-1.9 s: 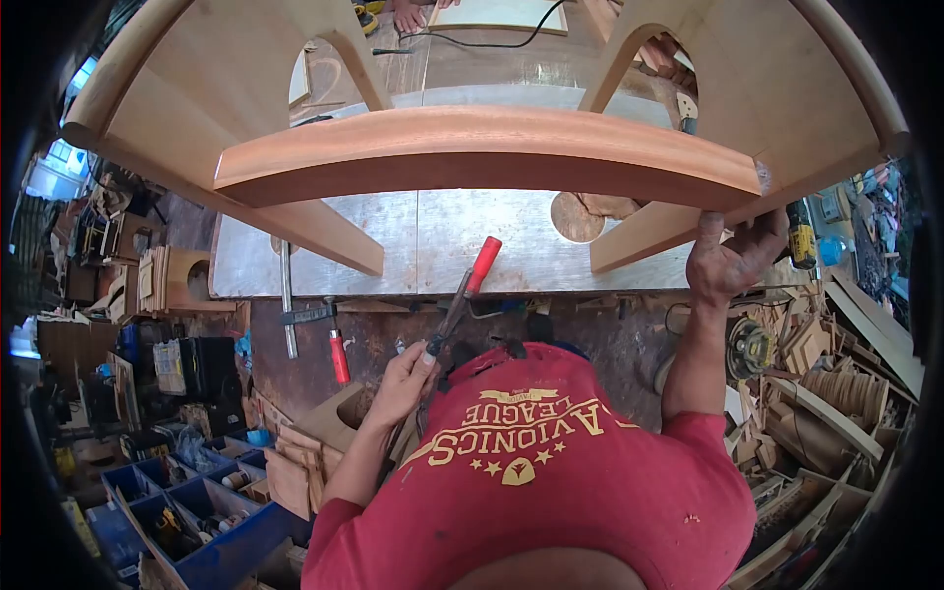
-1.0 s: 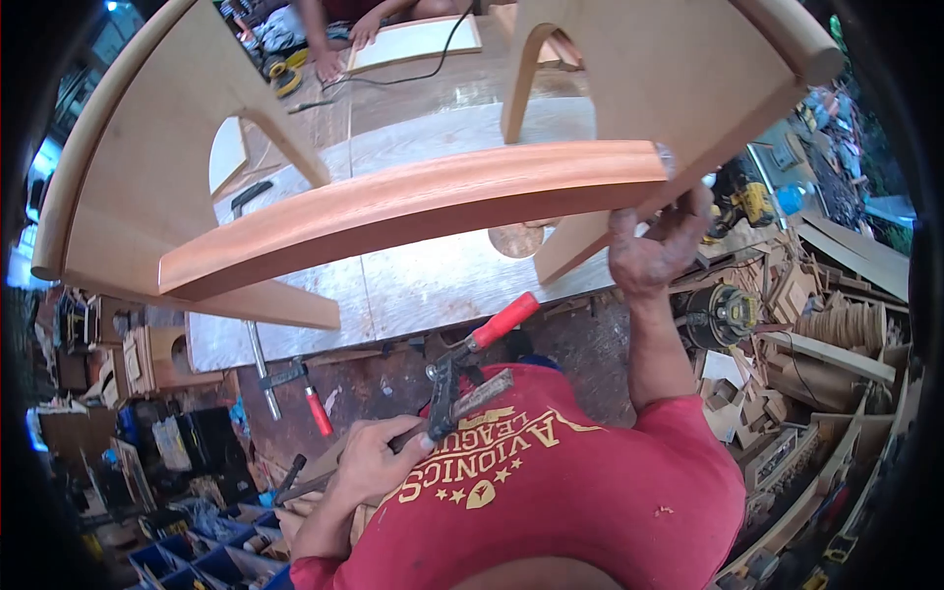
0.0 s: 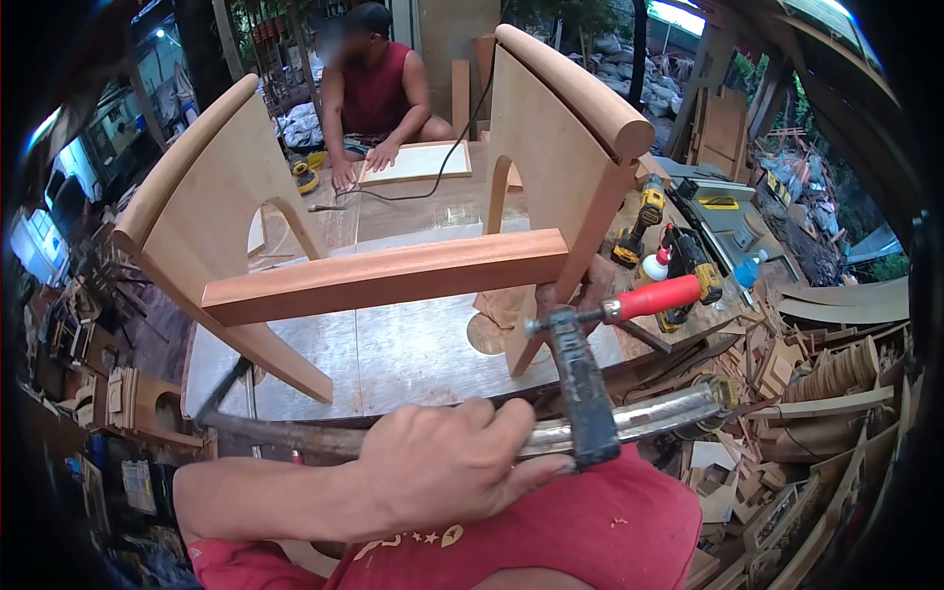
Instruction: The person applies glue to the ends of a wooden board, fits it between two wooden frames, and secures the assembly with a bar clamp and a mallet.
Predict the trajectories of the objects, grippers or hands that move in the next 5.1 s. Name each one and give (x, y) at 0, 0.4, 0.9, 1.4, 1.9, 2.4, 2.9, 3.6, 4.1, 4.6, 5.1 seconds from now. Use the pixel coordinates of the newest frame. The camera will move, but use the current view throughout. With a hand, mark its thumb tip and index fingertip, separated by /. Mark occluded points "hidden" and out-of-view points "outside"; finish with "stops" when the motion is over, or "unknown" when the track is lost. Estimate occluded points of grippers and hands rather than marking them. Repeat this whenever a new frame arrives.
long bar clamp with red handle: (457, 440) (446, 402) (456, 391) (455, 396) (425, 452) (428, 462) (476, 450) (449, 365) (422, 367) (405, 368) (411, 373)
left hand: (550, 467)/(491, 438) (604, 417)/(543, 397) (598, 402)/(538, 380) (580, 416)/(520, 394) (519, 486)/(470, 454) (519, 463)/(489, 466) (597, 452)/(562, 464) (519, 445)/(512, 414) (464, 446)/(481, 420) (436, 437)/(450, 421) (437, 438)/(450, 419)
right hand: (543, 268)/(583, 252) (535, 271)/(574, 252) (543, 300)/(577, 255) (600, 301)/(596, 271) (593, 296)/(585, 273) (571, 307)/(581, 268) (573, 295)/(572, 254) (573, 294)/(574, 259) (557, 292)/(577, 245) stops

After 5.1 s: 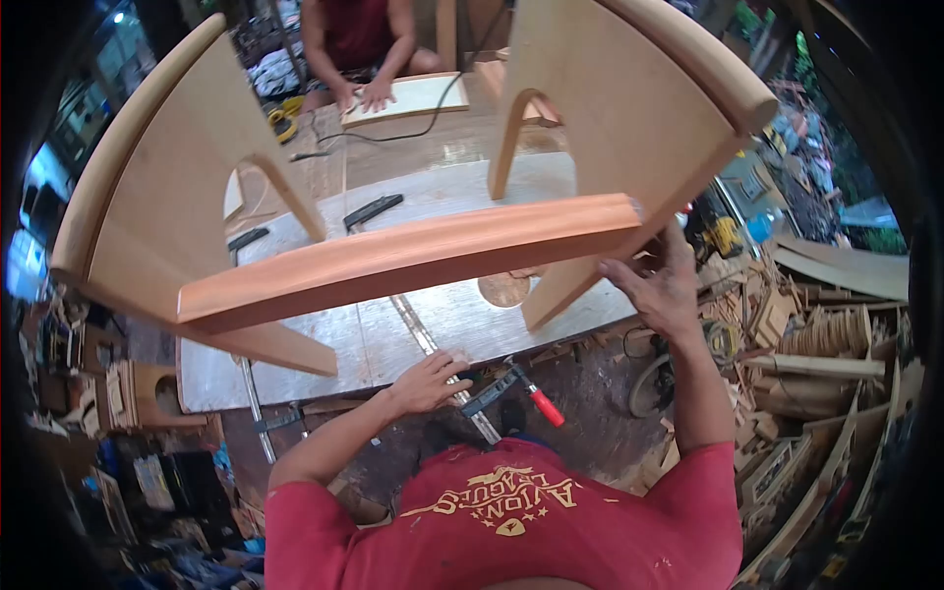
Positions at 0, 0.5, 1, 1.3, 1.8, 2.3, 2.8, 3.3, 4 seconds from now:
curved reddish wooden board: (413, 255) (413, 255) (413, 255) (405, 246) (402, 243) (404, 242) (411, 235) (409, 237) (399, 246)
left hand: (456, 406)/(468, 383) (455, 404)/(466, 379) (494, 372)/(483, 327) (615, 274)/(585, 214) (624, 246)/(604, 209) (622, 247)/(605, 211) (609, 240)/(583, 197) (608, 237)/(591, 209) (625, 244)/(604, 216)
right hand: (604, 263)/(632, 208) (603, 257)/(630, 229) (605, 250)/(633, 236) (599, 247)/(627, 232) (600, 252)/(627, 231) (603, 257)/(626, 229) (607, 267)/(636, 236) (609, 322)/(640, 272) (510, 420)/(487, 399)

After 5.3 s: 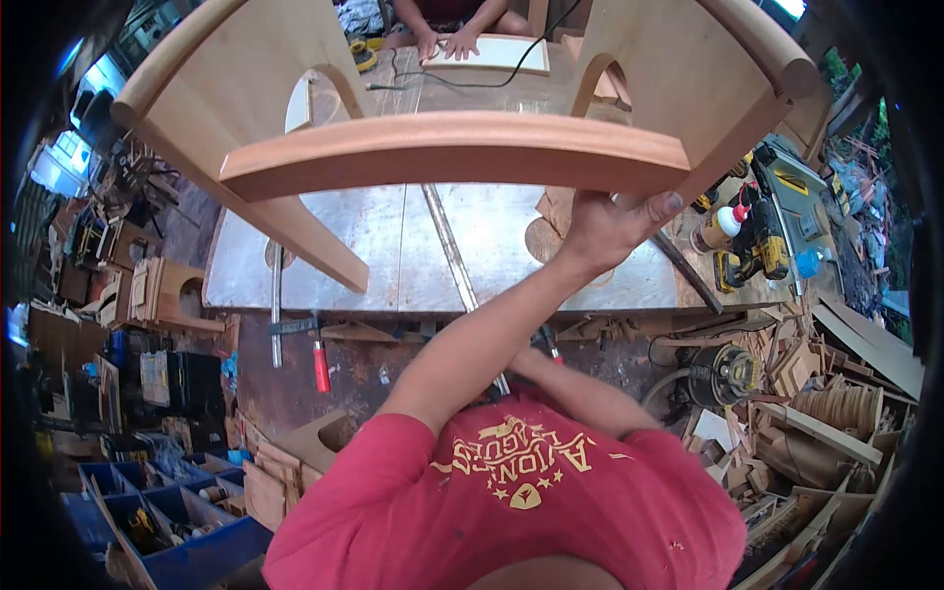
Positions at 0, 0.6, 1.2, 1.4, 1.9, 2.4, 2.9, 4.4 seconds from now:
long bar clamp with red handle: (460, 280) (478, 281) (464, 353) (448, 323) (489, 294) (455, 261) (468, 265) (490, 252)
left hand: (681, 205)/(664, 171) (678, 203)/(650, 161) (683, 210)/(655, 168) (680, 203)/(653, 156) (672, 200)/(658, 175) (678, 202)/(663, 171) (661, 237)/(639, 209) (583, 265)/(556, 257)
right hand: (471, 347)/(471, 319) (553, 380)/(567, 362) (617, 350)/(600, 335) (603, 323)/(584, 302) (643, 298)/(628, 276) (635, 267)/(617, 243) (642, 266)/(627, 242) (669, 236)/(719, 212)

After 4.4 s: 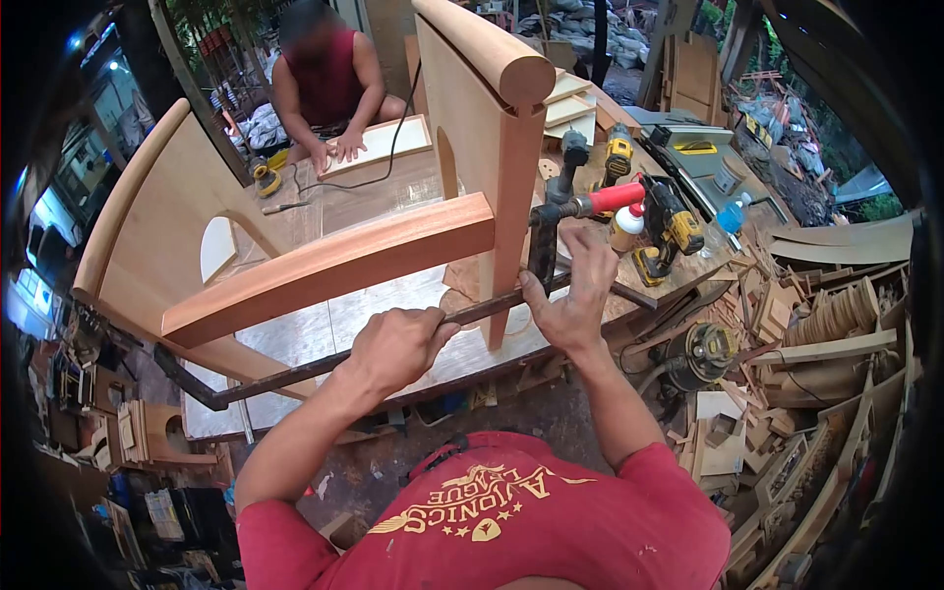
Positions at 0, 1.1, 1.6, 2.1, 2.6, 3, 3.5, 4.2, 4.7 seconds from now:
long bar clamp with red handle: (383, 342) (368, 354) (365, 357) (358, 352) (340, 340) (304, 354) (298, 363) (358, 340) (377, 335)
left hand: (454, 330)/(432, 331) (455, 334)/(435, 328) (456, 334)/(437, 328) (437, 337)/(417, 333) (422, 338)/(406, 328) (355, 367)/(341, 355) (152, 353)/(152, 331) (156, 348)/(168, 336) (154, 347)/(163, 330)
right hand: (527, 275)/(567, 232) (521, 277)/(553, 275) (518, 270)/(550, 258) (536, 263)/(554, 251) (553, 257)/(545, 244) (549, 244)/(539, 235) (543, 241)/(534, 248) (531, 242)/(540, 232) (530, 239)/(528, 235)

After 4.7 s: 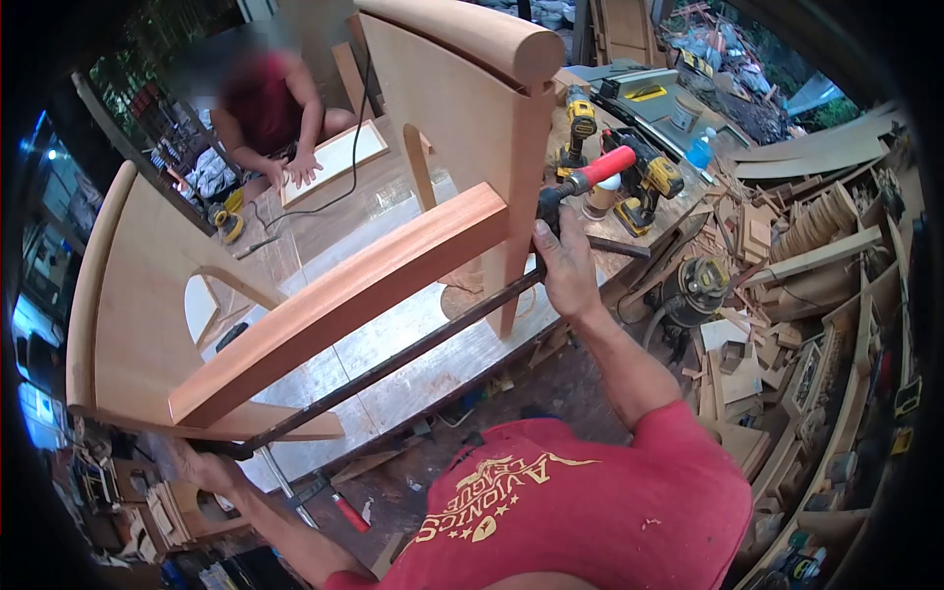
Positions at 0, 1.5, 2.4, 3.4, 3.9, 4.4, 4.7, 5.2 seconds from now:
long bar clamp with red handle: (406, 355) (340, 408) (315, 405) (397, 356) (403, 354) (392, 360) (388, 364) (372, 369)
left hand: (169, 435)/(171, 414) (178, 443)/(169, 412) (181, 431)/(177, 407) (175, 430)/(174, 405) (173, 429)/(174, 406) (176, 429)/(176, 409) (176, 430)/(165, 424) (436, 304)/(394, 261)
right hand: (540, 218)/(532, 215) (526, 220)/(518, 227) (538, 216)/(524, 214) (564, 193)/(545, 172) (589, 183)/(561, 162) stops

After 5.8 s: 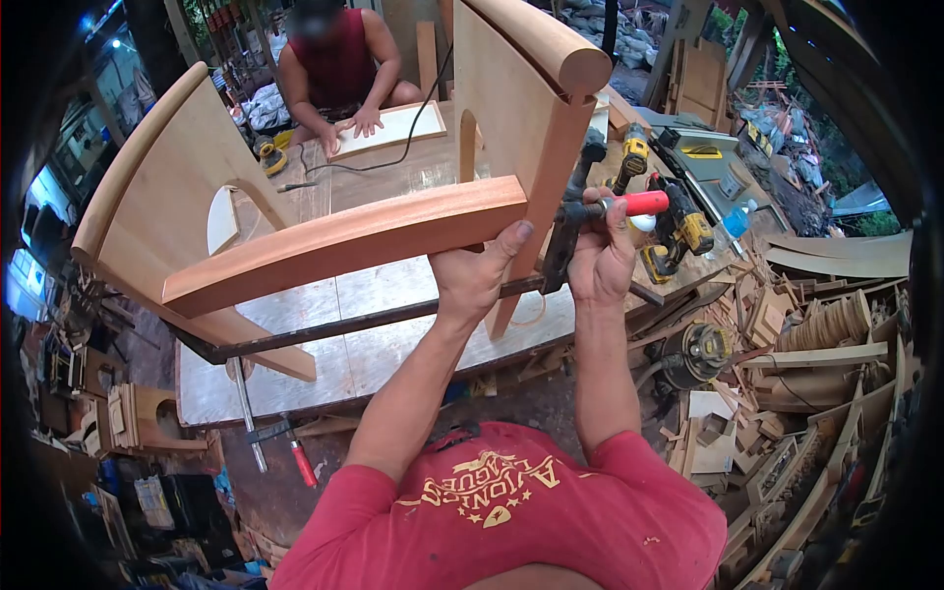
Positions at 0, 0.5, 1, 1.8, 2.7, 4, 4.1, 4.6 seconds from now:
long bar clamp with red handle: (391, 317) (392, 316) (391, 315) (360, 321) (413, 314) (369, 326) stops
wooden mallet: (642, 292) (642, 292) (642, 292) (642, 292) (642, 292) (798, 311) (839, 279) (486, 150)
curved reddish wooden board: (345, 239) (343, 236) (338, 239) (338, 239) (338, 239) (330, 253) (326, 251) (310, 259)
left hand: (529, 225)/(507, 202) (527, 224)/(506, 200) (511, 275)/(473, 236) (451, 315)/(460, 312) (428, 307)/(444, 304) (519, 221)/(498, 196) (521, 224)/(499, 196) (526, 234)/(502, 191)
right hand: (623, 205)/(608, 190) (624, 205)/(607, 190) (623, 205)/(607, 189) (619, 212)/(596, 192) (612, 216)/(605, 203) (740, 403)/(753, 369) (764, 432)/(807, 362) (639, 309)/(600, 189)

